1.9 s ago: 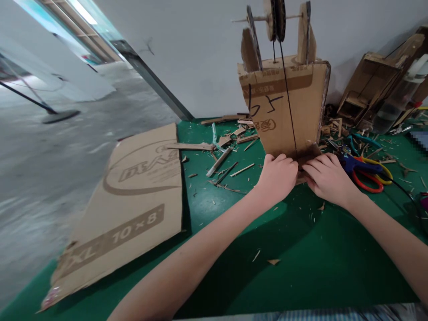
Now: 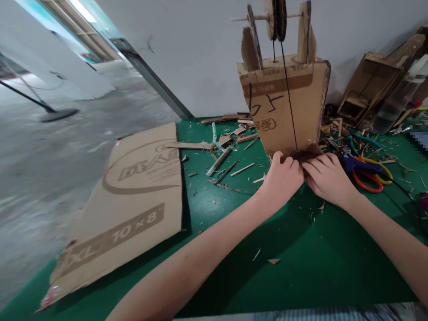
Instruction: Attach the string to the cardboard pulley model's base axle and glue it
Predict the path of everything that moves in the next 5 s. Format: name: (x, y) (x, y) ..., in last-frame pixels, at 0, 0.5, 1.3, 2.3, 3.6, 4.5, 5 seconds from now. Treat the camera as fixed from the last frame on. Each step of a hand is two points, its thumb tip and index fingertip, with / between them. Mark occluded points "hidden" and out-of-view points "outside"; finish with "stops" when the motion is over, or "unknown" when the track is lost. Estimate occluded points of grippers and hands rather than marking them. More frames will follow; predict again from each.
left hand: (295, 172)/(295, 175) (297, 170)/(296, 175) (297, 176)/(290, 174) (298, 171)/(297, 176) (270, 134)/(258, 147) (292, 172)/(287, 180) (293, 174)/(286, 180)
right hand: (308, 176)/(302, 167) (308, 175)/(303, 168) (314, 172)/(307, 171) (307, 173)/(307, 174) (310, 168)/(309, 173) (307, 174)/(300, 175) (308, 178)/(303, 181)

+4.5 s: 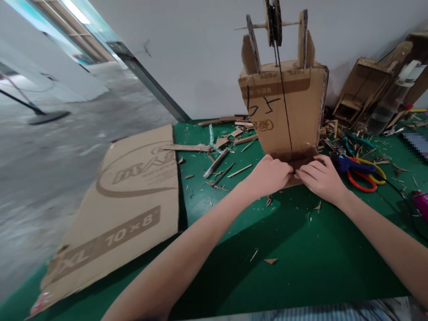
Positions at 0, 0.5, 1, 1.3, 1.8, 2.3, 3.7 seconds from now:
blue glue gun: (350, 164) (350, 164) (350, 164) (350, 164) (350, 164) (353, 149) (353, 148)
left hand: (289, 173)/(284, 181) (289, 175)/(283, 181) (293, 176)/(285, 181) (299, 174)/(287, 177) (289, 176)/(291, 180) (304, 164)/(301, 168) (287, 131)/(281, 138)
right hand: (303, 175)/(296, 176) (304, 179)/(299, 182) (296, 195)/(297, 197) (280, 235)/(286, 234) (355, 166)/(350, 148) (362, 158)/(357, 148) (357, 157)/(363, 139)

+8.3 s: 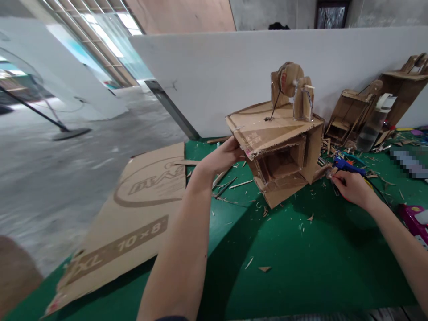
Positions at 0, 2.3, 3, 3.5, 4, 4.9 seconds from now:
right hand: (333, 178)/(334, 184) (341, 173)/(345, 177) (336, 179)/(337, 178) (337, 176)/(339, 176) (337, 175)/(340, 176) (336, 178)/(337, 176)

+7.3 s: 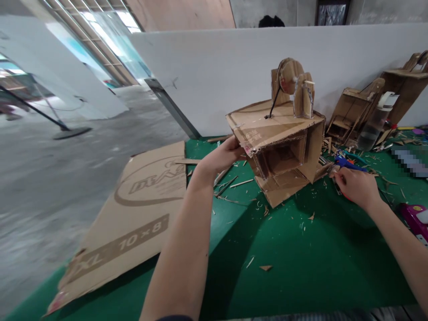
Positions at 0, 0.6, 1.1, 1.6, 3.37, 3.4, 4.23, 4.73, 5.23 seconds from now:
cardboard pulley model: (282, 143) (281, 144) (281, 143) (282, 144) (267, 139) stops
right hand: (337, 174)/(342, 179) (337, 180)/(339, 183) (338, 174)/(343, 180) (334, 182)/(338, 186) (327, 180)/(333, 189) (327, 181)/(333, 189) (335, 174)/(335, 171) (415, 118)/(421, 137) (349, 178)/(358, 179)

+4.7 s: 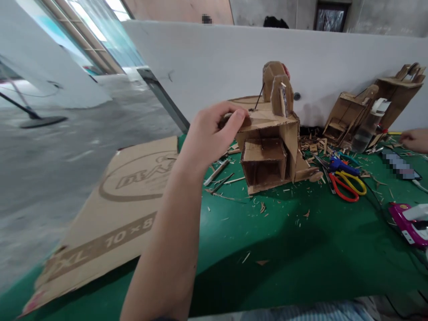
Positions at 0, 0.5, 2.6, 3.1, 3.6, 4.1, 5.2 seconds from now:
cardboard pulley model: (267, 136) (268, 137) (258, 143) (267, 139) (268, 132) (264, 136) (274, 137)
red and yellow scissors: (341, 182) (341, 182) (334, 180) (337, 182) (350, 169) (352, 181) (343, 184)
left hand: (243, 113)/(249, 122) (234, 133)/(256, 121) (232, 146)/(236, 149) (242, 137)/(243, 143) (235, 137)/(239, 144) (230, 129)/(198, 89) (253, 134)/(259, 120)
right hand: (403, 125)/(408, 143) (343, 179)/(350, 180) (338, 184)/(338, 184) (340, 186)/(341, 176) (354, 168)/(338, 174) (376, 200)/(337, 176) (365, 193)/(328, 193)

